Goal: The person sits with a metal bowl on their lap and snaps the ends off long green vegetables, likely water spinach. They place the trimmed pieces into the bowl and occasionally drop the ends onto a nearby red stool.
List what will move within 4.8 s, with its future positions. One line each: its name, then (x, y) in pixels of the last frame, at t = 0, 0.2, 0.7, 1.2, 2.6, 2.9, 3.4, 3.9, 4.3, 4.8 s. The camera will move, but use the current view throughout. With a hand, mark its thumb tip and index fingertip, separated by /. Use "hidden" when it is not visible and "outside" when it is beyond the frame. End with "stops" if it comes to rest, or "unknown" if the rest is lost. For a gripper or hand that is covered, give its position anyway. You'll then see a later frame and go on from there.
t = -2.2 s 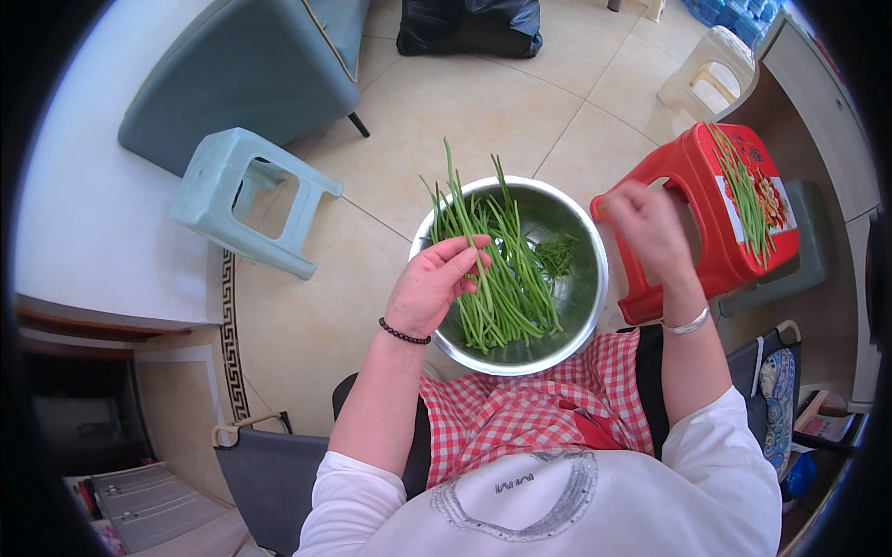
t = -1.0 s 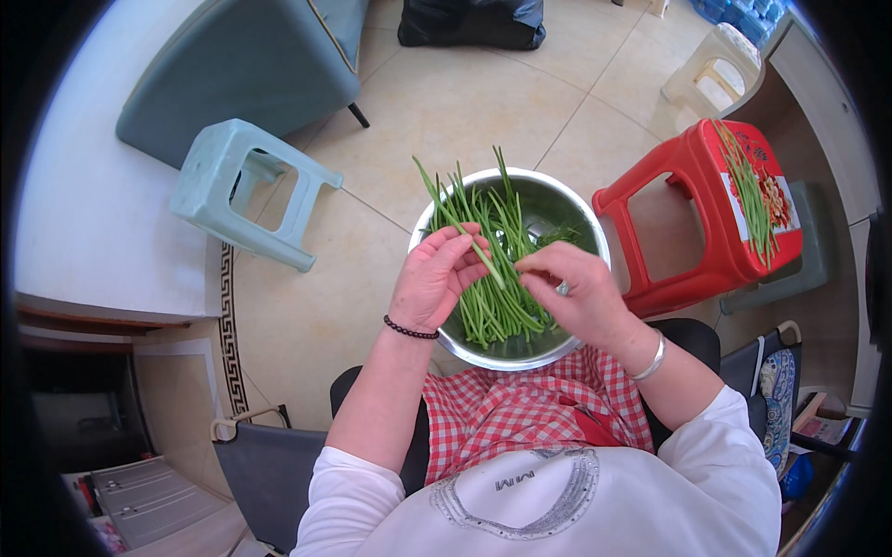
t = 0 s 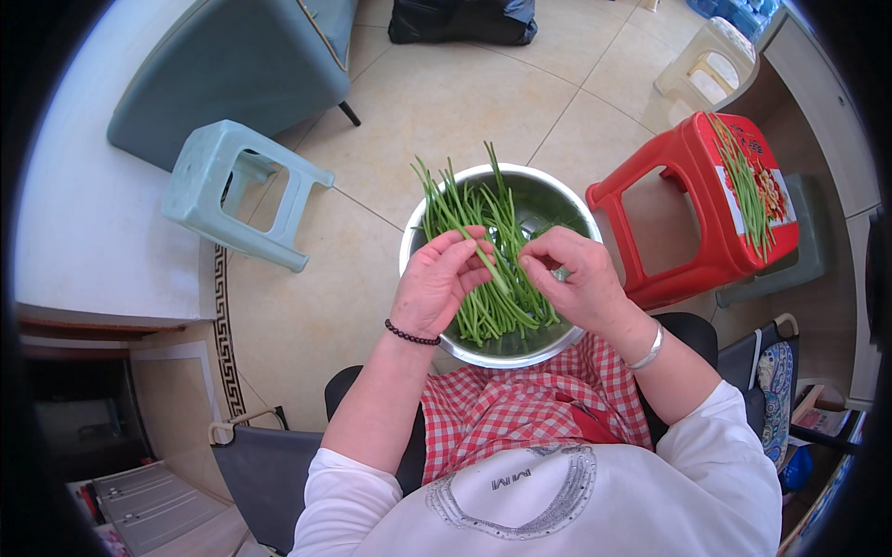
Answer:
long green vegetable stalk: (464, 233) (454, 229) (475, 234) (486, 238) (446, 226) (465, 234) (488, 244) (509, 240) (478, 223) (435, 216)
left hand: (466, 241)/(480, 231) (456, 236)/(469, 225) (482, 253)/(497, 240) (487, 265)/(503, 254) (458, 238)/(468, 226) (468, 249)/(486, 235) (493, 271)/(516, 255) (480, 269)/(507, 255) (455, 250)/(472, 241) (429, 229)/(443, 222)
right hand: (527, 270)/(530, 260) (516, 287)/(517, 277) (539, 261)/(540, 255) (632, 165)/(630, 160) (522, 278)/(520, 269) (524, 291)/(524, 286) (539, 258)/(541, 254) (622, 171)/(622, 166) (678, 149)/(670, 145) (635, 168)/(626, 169)

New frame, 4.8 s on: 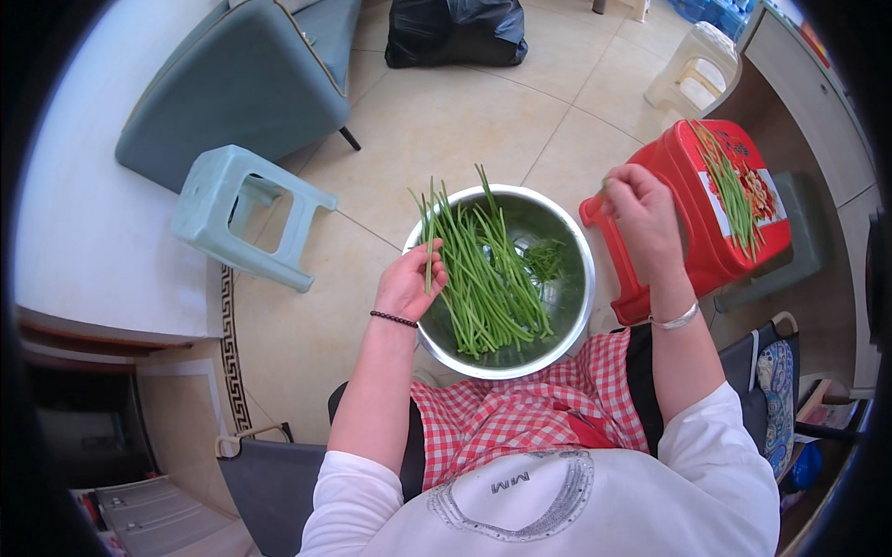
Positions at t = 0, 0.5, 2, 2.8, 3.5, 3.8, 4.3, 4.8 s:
long green vegetable stalk: (431, 237) (427, 234) (454, 246) (462, 249) (474, 249) (473, 246) (516, 239) (522, 253)
left hand: (426, 250)/(439, 243) (429, 248)/(437, 238) (461, 258)/(470, 248) (462, 264)/(473, 253) (469, 271)/(485, 258) (469, 275)/(483, 260) (490, 291)/(496, 274) (488, 279)/(506, 284)
right hand: (614, 181)/(606, 184) (571, 224)/(575, 225) (506, 297)/(508, 292) (596, 198)/(592, 199) (506, 273)/(498, 251) (540, 232)/(539, 245) (512, 260)/(510, 251) (531, 233)/(523, 249)

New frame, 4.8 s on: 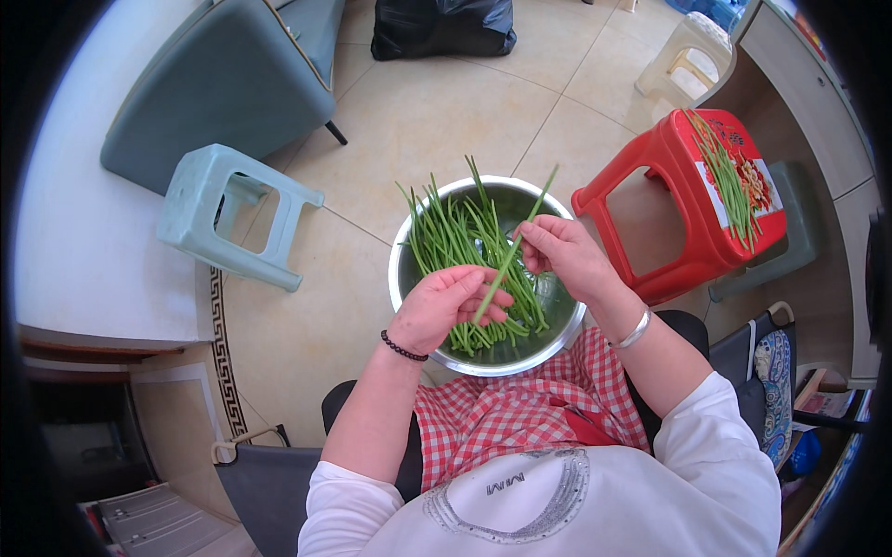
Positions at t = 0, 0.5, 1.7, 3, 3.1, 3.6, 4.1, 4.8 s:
long green vegetable stalk: (516, 246) (493, 273) (436, 246) (373, 227) (351, 227) (324, 231) (470, 253) (471, 282)
left hand: (481, 274)/(500, 279) (451, 247)/(461, 237) (480, 282)/(490, 267) (304, 234)/(305, 220) (278, 237)/(280, 225) (257, 246)/(261, 230) (461, 259)/(465, 243) (491, 278)/(493, 268)
right hand: (525, 226)/(517, 242) (492, 279)/(499, 289) (515, 283)/(510, 279) (556, 212)/(553, 219) (558, 210)/(556, 217) (576, 212)/(580, 217) (521, 247)/(515, 242) (514, 272)/(511, 269)

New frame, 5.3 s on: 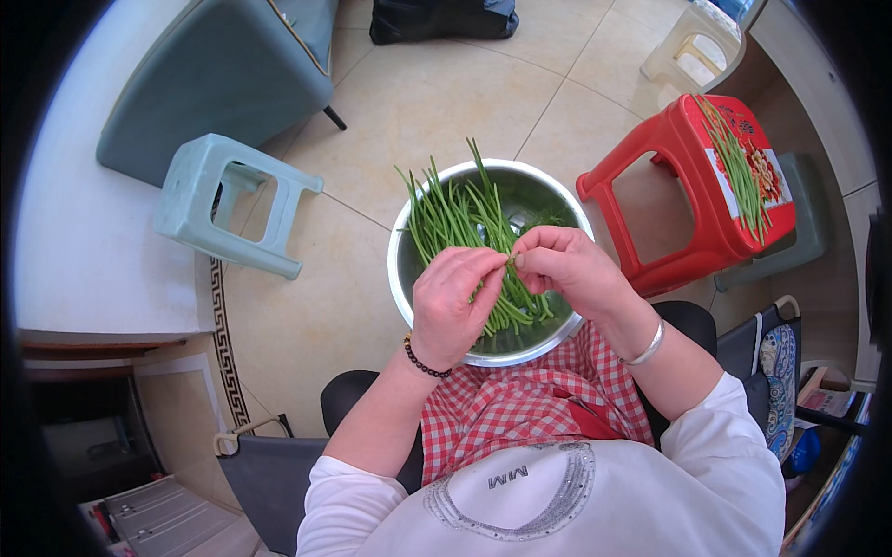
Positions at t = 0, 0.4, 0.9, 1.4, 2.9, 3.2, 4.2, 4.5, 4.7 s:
long green vegetable stalk: (488, 272) (466, 243) (383, 210) (324, 221) (485, 259) (460, 257) (464, 261) stops
left hand: (498, 269)/(500, 258) (422, 232)/(428, 218) (291, 221)/(297, 210) (244, 234)/(251, 224) (488, 263)/(491, 252) (486, 268)/(491, 255) (485, 269)/(493, 260) unknown
right hand: (520, 257)/(515, 259) (531, 237)/(526, 240) (562, 199)/(558, 206) (590, 181)/(586, 185) (510, 258)/(502, 263) stops

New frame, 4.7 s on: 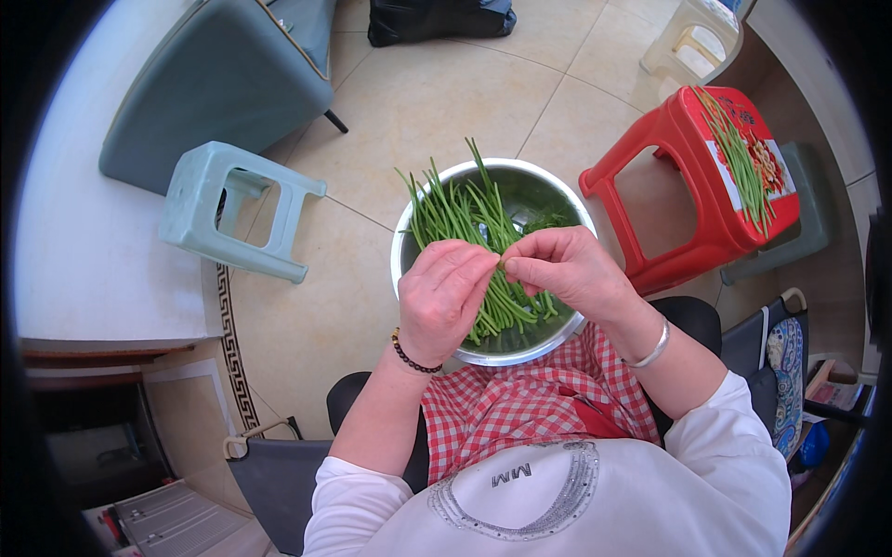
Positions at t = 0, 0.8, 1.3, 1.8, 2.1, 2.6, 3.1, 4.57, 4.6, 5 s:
long green vegetable stalk: (467, 262) (468, 248) (363, 213) (320, 226) (391, 228) (481, 253) (493, 263) (494, 279) (494, 279) (505, 273)
left hand: (486, 268)/(490, 258) (424, 238)/(427, 223) (272, 232)/(277, 219) (248, 239)/(250, 225) (358, 222)/(361, 207) (467, 249)/(473, 238) (490, 266)/(492, 250) (494, 282)/(497, 270) (494, 283)/(497, 271) (493, 276)/(496, 262)
right hand: (510, 264)/(505, 267) (523, 242)/(519, 247) (560, 203)/(560, 212) (573, 206)/(576, 210) (564, 214)/(567, 206) (506, 241)/(502, 237) (509, 255)/(508, 246) (518, 272)/(518, 276) (519, 273)/(518, 276) (513, 261)/(511, 272)

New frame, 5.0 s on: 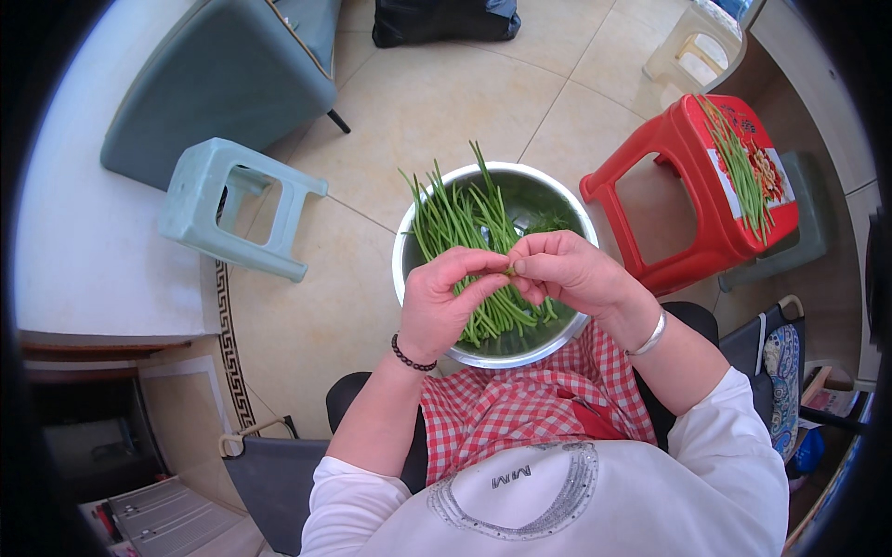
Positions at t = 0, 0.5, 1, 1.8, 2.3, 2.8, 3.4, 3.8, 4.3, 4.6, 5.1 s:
long green vegetable stalk: (507, 276) (500, 259) (438, 221) (327, 225) (467, 256) (435, 246) (416, 234) (416, 234) (485, 268) (477, 264) (490, 269)
left hand: (496, 278)/(499, 264) (452, 244)/(459, 234) (326, 224)/(337, 210) (267, 231)/(272, 217) (444, 242)/(447, 228) (479, 267)/(484, 257) (480, 273)/(491, 262) (480, 272)/(490, 261) (448, 242)/(453, 222) (404, 226)/(420, 220) (463, 248)/(472, 232)
right hand: (516, 263)/(514, 274) (516, 249)/(512, 261) (557, 202)/(556, 214) (584, 224)/(585, 222) (515, 260)/(512, 256) (509, 268)/(499, 266) (509, 269)/(501, 270) (512, 269)/(504, 271) (512, 257)/(513, 257) (496, 281)/(490, 287) (496, 280)/(491, 285)

